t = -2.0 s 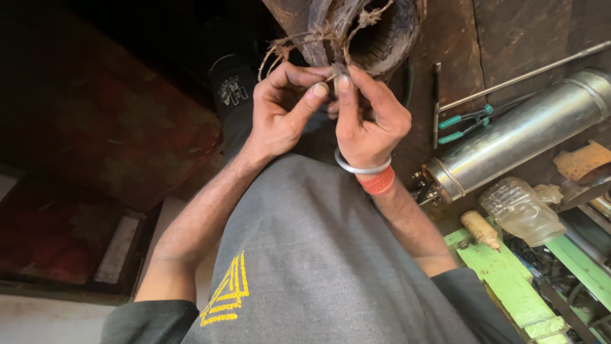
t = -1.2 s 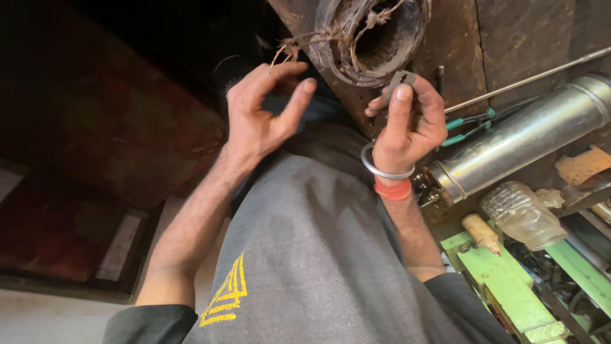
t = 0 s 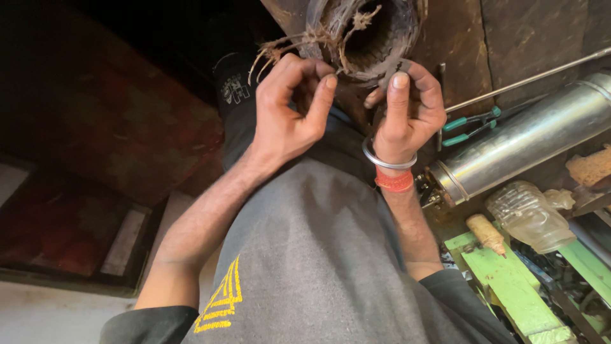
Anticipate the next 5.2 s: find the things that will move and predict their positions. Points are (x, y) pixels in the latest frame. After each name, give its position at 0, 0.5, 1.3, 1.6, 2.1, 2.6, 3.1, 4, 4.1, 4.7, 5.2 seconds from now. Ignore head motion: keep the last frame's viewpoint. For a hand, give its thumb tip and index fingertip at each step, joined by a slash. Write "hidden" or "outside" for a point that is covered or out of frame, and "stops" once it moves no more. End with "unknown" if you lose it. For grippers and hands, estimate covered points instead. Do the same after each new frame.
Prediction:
razor blade: (395, 72) (401, 84) (361, 77) (357, 76) hidden hidden hidden (419, 86) (409, 83) (375, 89) (353, 70)
left hand: (331, 80)/(327, 74) (336, 74)/(331, 67) (347, 75)/(341, 62) (346, 78)/(340, 70) (347, 78)/(343, 69) (347, 77)/(342, 69) (344, 73)/(340, 67) (344, 93)/(339, 89) (342, 89)/(337, 83) (333, 82)/(327, 66) (328, 84)/(317, 60)
right hand: (400, 76)/(401, 65) (392, 95)/(406, 77) (362, 81)/(372, 72) (357, 78)/(365, 76) (358, 78)/(357, 75) (358, 76)/(354, 69) (357, 73)/(354, 68) (413, 89)/(429, 76) (403, 91)/(418, 77) (374, 95)/(381, 81) (355, 78)/(365, 63)

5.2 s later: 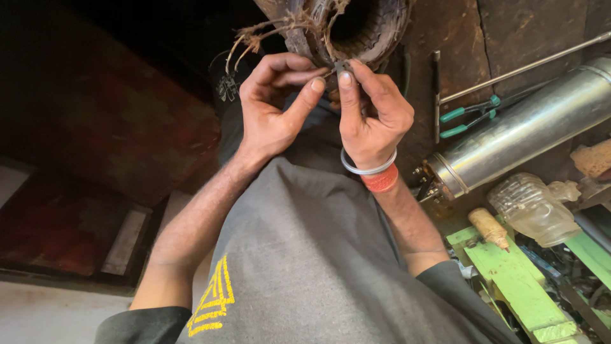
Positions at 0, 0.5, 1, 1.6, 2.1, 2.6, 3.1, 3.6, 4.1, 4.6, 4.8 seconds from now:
razor blade: (343, 69) (339, 71) (334, 71) (333, 64) (331, 64) (335, 70) (336, 71) (336, 68) (424, 74) (425, 68) (424, 62)
left hand: (318, 84)/(306, 61) (316, 85)/(299, 72) (316, 84)/(291, 73) (313, 78)/(289, 71) (312, 79)/(289, 73) (311, 78)/(291, 77) (311, 79)/(291, 83) (307, 86)/(287, 83) (306, 86)/(290, 60) (328, 71)/(321, 63) (325, 75)/(317, 69)
right hand: (345, 77)/(355, 61) (343, 78)/(351, 63) (340, 78)/(345, 66) (336, 77)/(342, 57) (336, 75)/(342, 58) (338, 80)/(344, 59) (342, 81)/(350, 55) (342, 78)/(348, 57) (427, 81)/(446, 59) (427, 77)/(443, 56) (421, 71)/(443, 49)

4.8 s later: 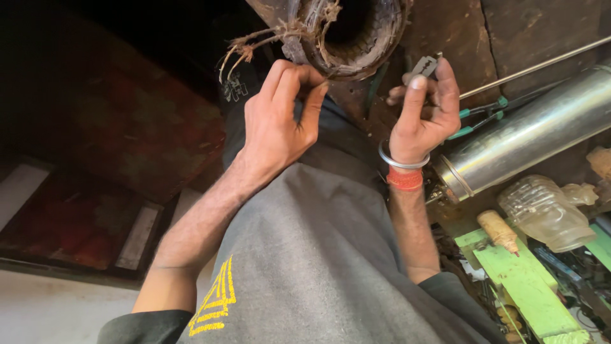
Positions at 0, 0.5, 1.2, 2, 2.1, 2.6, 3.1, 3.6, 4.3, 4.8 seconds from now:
razor blade: (422, 71) (355, 96) (334, 81) (310, 113) (308, 108) (329, 89) (328, 89) (328, 91) (356, 76) (343, 71)
left hand: (324, 84)/(316, 78) (319, 107)/(313, 81) (329, 106)/(322, 76) (297, 129)/(283, 91) (306, 115)/(299, 89) (315, 90)/(310, 72) (319, 88)/(314, 72) (318, 94)/(302, 94) (306, 102)/(324, 68) (297, 103)/(333, 70)
right hand: (419, 79)/(441, 58) (355, 104)/(362, 88) (338, 85)/(343, 72) (316, 118)/(315, 101) (312, 117)/(312, 100) (328, 99)/(348, 78) (329, 100)/(337, 78) (330, 102)/(335, 85) (369, 86)/(375, 74) (353, 78)/(354, 63)

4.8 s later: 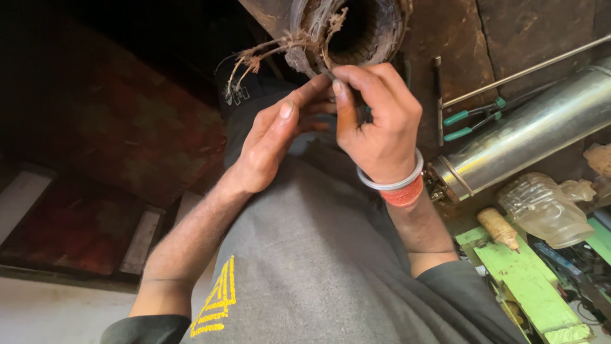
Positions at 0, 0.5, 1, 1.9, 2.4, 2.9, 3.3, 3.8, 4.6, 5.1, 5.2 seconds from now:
razor blade: (330, 76) (314, 109) (307, 94) (315, 81) (333, 76) (352, 71) (319, 80) (301, 114) (319, 82) (304, 90) (294, 107)
left hand: (287, 109)/(323, 76) (269, 171)/(309, 112) (297, 104)/(296, 88) (306, 82)/(307, 69) (288, 133)/(289, 119) (302, 113)/(305, 72) (306, 122)/(313, 77) (268, 153)/(295, 106) (316, 121)/(302, 71) (305, 132)/(293, 83) (290, 145)/(281, 102)
right hand: (341, 82)/(340, 68) (325, 109)/(323, 102) (311, 102)/(315, 86) (318, 91)/(322, 73) (300, 137)/(304, 124) (356, 85)/(363, 68) (328, 85)/(326, 71) (311, 114)/(308, 103) (318, 89)/(330, 70) (309, 97)/(316, 88) (301, 113)/(308, 104)

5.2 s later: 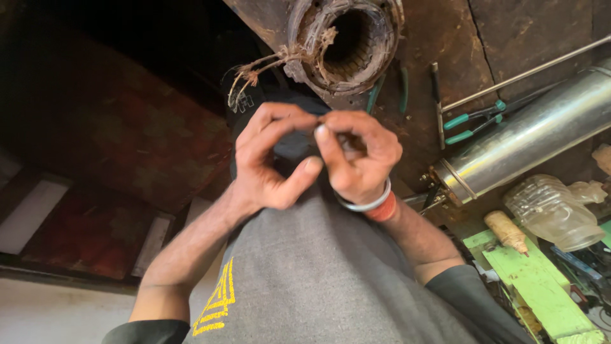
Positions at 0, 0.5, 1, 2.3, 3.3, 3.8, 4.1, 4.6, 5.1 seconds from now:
razor blade: (319, 123) (325, 112) (337, 96) (352, 93) (329, 99) (315, 131) (341, 86) (326, 84) (310, 133)
left hand: (317, 160)/(309, 119) (316, 116)/(315, 102) (329, 96)/(326, 82) (321, 107)/(316, 97) (294, 120)/(304, 104) (284, 160)/(291, 124) (280, 120)/(293, 85) (280, 114)/(301, 78) (275, 154)/(281, 116)
right hand: (325, 130)/(332, 121) (326, 120)/(334, 110) (335, 108)/(345, 86) (350, 103)/(354, 93) (340, 100)/(333, 90) (328, 133)/(321, 124) (350, 94)/(346, 78) (336, 89)/(332, 77) (318, 140)/(320, 128)

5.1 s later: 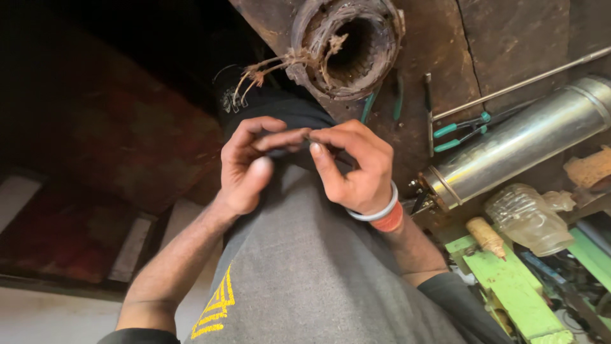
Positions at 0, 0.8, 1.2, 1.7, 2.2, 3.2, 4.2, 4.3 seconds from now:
razor blade: (310, 139) (336, 100) (334, 98) (319, 143) (341, 100) (309, 122) (323, 100) (323, 102)
left hand: (273, 158)/(281, 119) (325, 96)/(327, 81) (324, 96)/(327, 84) (303, 148)/(307, 135) (336, 150)/(320, 88) (305, 119)/(304, 103) (315, 96)/(314, 83) (316, 97)/(315, 84)
right hand: (318, 146)/(320, 135) (333, 109)/(348, 89) (332, 110)/(341, 92) (316, 147)/(329, 127) (341, 107)/(353, 91) (306, 125)/(309, 113) (317, 110)/(330, 92) (317, 112)/(331, 95)

